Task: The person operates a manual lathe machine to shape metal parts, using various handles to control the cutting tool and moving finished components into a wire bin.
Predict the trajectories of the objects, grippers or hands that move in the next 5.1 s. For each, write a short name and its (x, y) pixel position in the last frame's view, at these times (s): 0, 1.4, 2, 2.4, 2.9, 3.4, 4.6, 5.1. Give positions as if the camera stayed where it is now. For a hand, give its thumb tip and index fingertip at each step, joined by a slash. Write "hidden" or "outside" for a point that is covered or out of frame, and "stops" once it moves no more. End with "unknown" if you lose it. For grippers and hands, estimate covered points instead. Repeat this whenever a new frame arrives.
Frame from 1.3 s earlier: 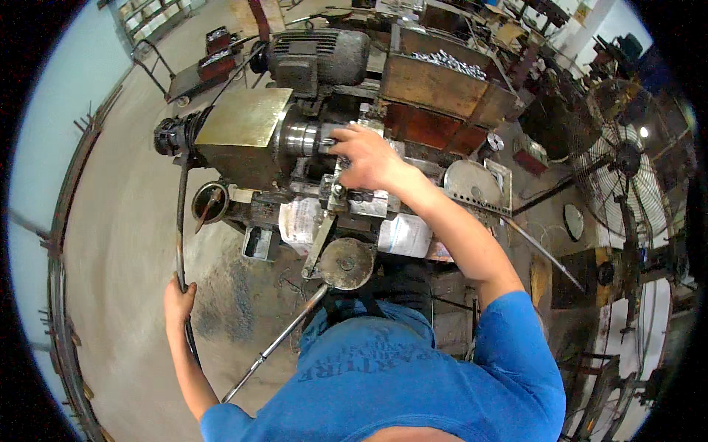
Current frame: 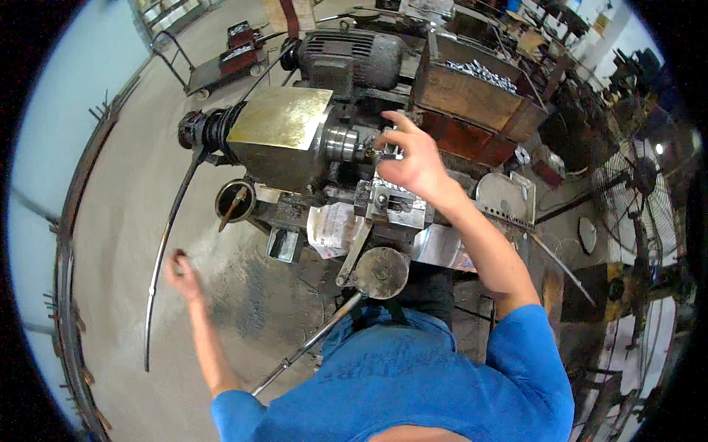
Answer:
long curved clamping lever: (164, 245) (164, 245) (164, 245) (164, 245) (164, 245) (164, 245) (188, 246) (191, 227)
bent steel lever with large disc: (564, 269) (517, 309) (559, 268) stops
steel lathe tool slide: (396, 192) (406, 177) stops
small shiny metal part: (368, 147) (368, 147) (368, 147) (368, 147) (368, 147) (354, 146) hidden hidden
left hand: (193, 249)/(185, 241) (312, 340)/(318, 335) (325, 340)/(327, 332) (272, 248)/(262, 240) (279, 250)/(269, 249) (174, 236)/(170, 235) (201, 259)/(197, 259) (207, 245)/(204, 249)
right hand: (392, 166)/(387, 147) (507, 333)/(516, 330) (555, 275)/(568, 265) (504, 299)/(516, 286) (509, 276)/(512, 264) (366, 172)/(365, 162) (533, 263)/(536, 255) (506, 355)/(510, 352)

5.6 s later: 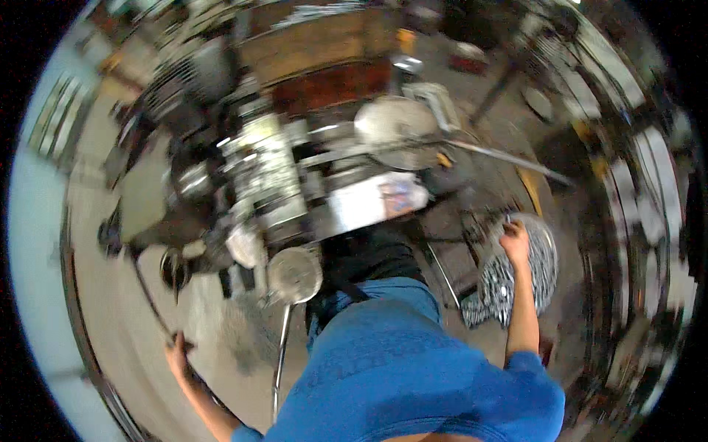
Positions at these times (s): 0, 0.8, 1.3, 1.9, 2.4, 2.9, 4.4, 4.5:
long curved clamping lever: (166, 327) (172, 343) (145, 336) (158, 347) stops
bent steel lever with large disc: (514, 160) (514, 160) (514, 160) (517, 159) (510, 186) (482, 226) (524, 166) (524, 166)
small shiny metal part: (508, 225) (226, 161) (214, 170) (224, 169) stops
left hand: (178, 330)/(180, 333) (203, 359)/(194, 360) (160, 373)/(156, 371) (234, 293)/(226, 288) (241, 323)/(236, 315) (294, 351)/(294, 340) (233, 283)/(225, 283) (234, 284)/(225, 284)
right hand: (501, 236)/(503, 226) (229, 184)/(228, 173) (211, 189)/(210, 180) (453, 139)/(447, 117) (509, 202)/(516, 186) (485, 254)/(493, 242) (366, 163)/(353, 135) (332, 171)/(315, 142)

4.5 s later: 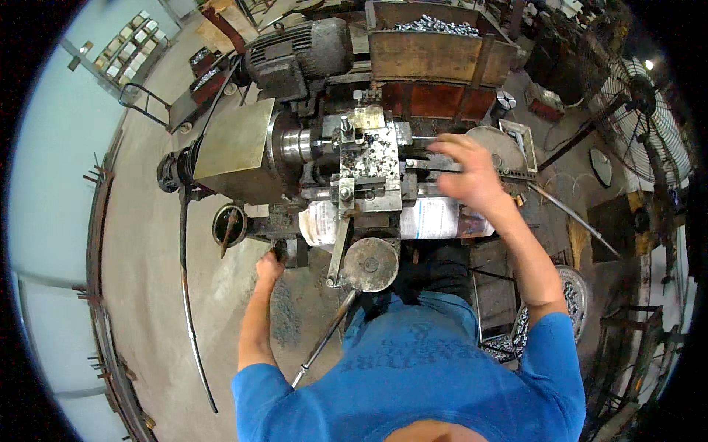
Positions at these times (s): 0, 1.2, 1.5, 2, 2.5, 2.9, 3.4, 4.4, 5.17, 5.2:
long curved clamping lever: (186, 296) (205, 280) (203, 270) (194, 265) (188, 260) (190, 263) (199, 275) (215, 295) (177, 282) (184, 294)
small shiny metal part: (321, 145) (366, 90) hidden hidden hidden hidden hidden hidden hidden hidden
small shiny metal part: hidden hidden hidden hidden (555, 296) (549, 291) (561, 272) (322, 138) (332, 138) (325, 144)
left hand: (285, 258)/(275, 255) (220, 290)/(218, 291) (214, 283)/(213, 284) (211, 273)/(207, 280) (203, 266)/(198, 271) (205, 272)/(200, 279) (210, 280)/(206, 283) (231, 317)/(215, 313) (181, 288)/(172, 282) (197, 285)/(189, 280)
right hand: (440, 179)/(432, 148) (371, 106)/(378, 96) (474, 68)/(473, 37) (557, 299)/(560, 294) (546, 303)/(553, 301) (546, 294)/(552, 295) (562, 276)/(560, 272) (323, 155)/(326, 146) (334, 141)/(329, 130) (350, 141)/(343, 129)

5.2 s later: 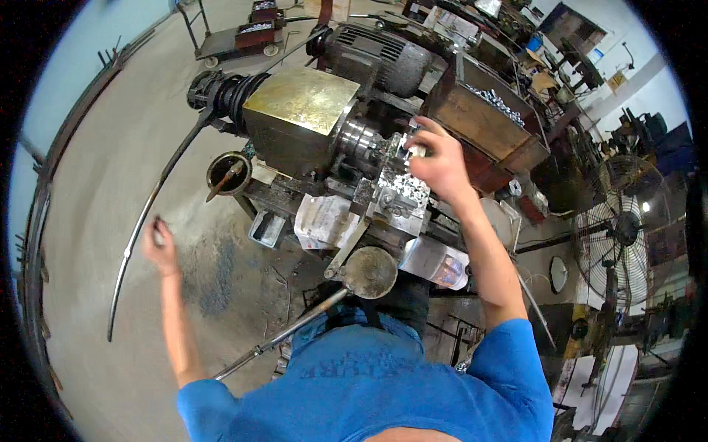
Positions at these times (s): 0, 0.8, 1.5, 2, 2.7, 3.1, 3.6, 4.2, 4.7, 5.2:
long curved clamping lever: (146, 212) (146, 212) (146, 212) (146, 212) (146, 212) (146, 212) (161, 204) (182, 227) (181, 218) (170, 204)
bent steel lever with large disc: (535, 307) (530, 305) (488, 329) (521, 317) (538, 301) stops
steel lathe tool slide: (403, 187) (375, 183) (393, 183) (398, 182) (403, 186) stops
small shiny metal part: (382, 148) (382, 148) (382, 148) (382, 148) (382, 148) (382, 148) (365, 145) (378, 147) hidden hidden
left hand: (167, 217)/(160, 207) (253, 272)/(252, 259) (287, 328)/(295, 320) (291, 330)/(294, 324) (259, 228)/(248, 224) (258, 231)/(251, 229) (166, 201)/(161, 194) (196, 250)/(186, 250) (186, 233)/(185, 233) (179, 222)/(179, 223)
right hand: (410, 159)/(409, 146) (526, 312)/(535, 310) (472, 359)/(483, 354) (517, 329)/(526, 323) (454, 331)/(462, 321) (481, 304)/(485, 292) (374, 170)/(372, 160) (389, 163)/(393, 157) (527, 202)/(535, 180) (491, 366)/(494, 368)

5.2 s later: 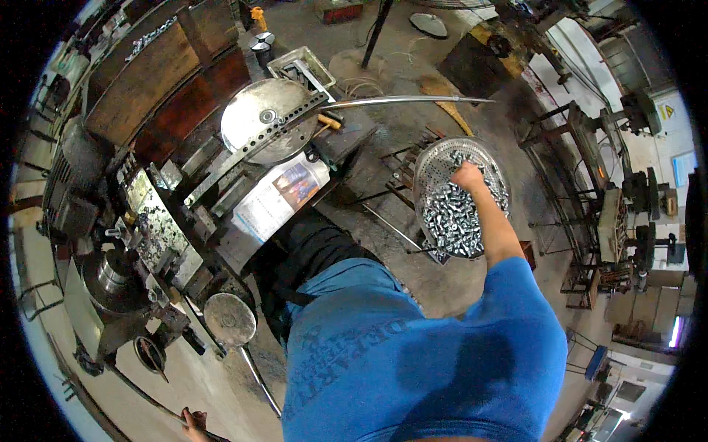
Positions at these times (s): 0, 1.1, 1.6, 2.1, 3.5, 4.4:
long curved clamping lever: (168, 411) (180, 414) (185, 418) (175, 432) stops
bent steel lever with large disc: (415, 99) (415, 99) (415, 99) (415, 99) (410, 152) (425, 114)
small shiny metal part: (457, 166) (118, 254) (128, 236) (122, 242) (129, 250) (129, 250)
left hand: (182, 407)/(184, 405) (199, 410)/(195, 413) (212, 418)/(206, 421) outside (276, 380)/(267, 371) (280, 373)/(276, 364)
right hand: (457, 174)/(462, 169) (154, 266)/(129, 261) (142, 256)/(135, 245) (130, 265)/(126, 254) (439, 178)/(443, 165) (436, 119)/(440, 105)

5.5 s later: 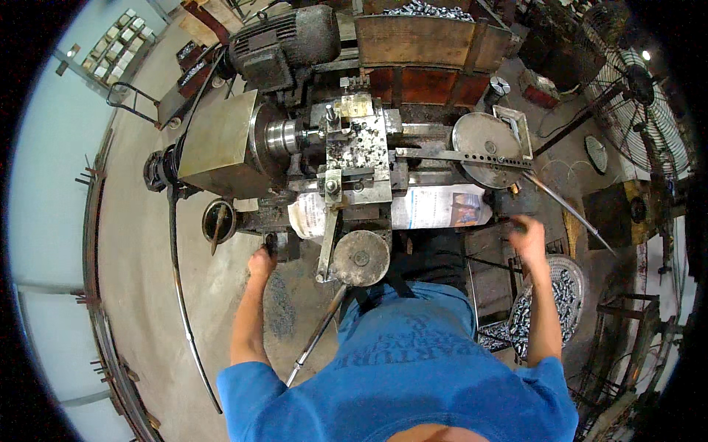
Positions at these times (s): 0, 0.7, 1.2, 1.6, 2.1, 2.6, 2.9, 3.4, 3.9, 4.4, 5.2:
long curved clamping lever: (179, 296) (191, 291) (194, 280) hidden hidden hidden hidden (194, 271) (196, 280) (198, 297) (168, 279)
small shiny metal part: (308, 137) (298, 136) (382, 50) hidden hidden hidden hidden hidden hidden hidden hidden
small shiny metal part: hidden hidden hidden hidden hidden (537, 292) (536, 285) (555, 272) (307, 135) stops
left hand: (275, 252)/(266, 251) (207, 291)/(196, 299) (212, 281)/(212, 281) (223, 238)/(216, 234) (251, 206)/(244, 208) (230, 226)/(227, 232) (206, 249)/(208, 258) (204, 270)/(209, 269) (215, 289)/(199, 283) (221, 311)/(208, 309) (183, 279)/(173, 277)
right hand: (512, 234)/(513, 218) (315, 153)/(314, 146) (394, 75)/(400, 63) (462, 163)/(465, 135) (531, 290)/(537, 293) (533, 293)/(535, 294) (531, 291)/(534, 291) (554, 272)/(556, 272) (340, 164)/(337, 151) (311, 150)/(314, 140) (331, 146)/(323, 132)

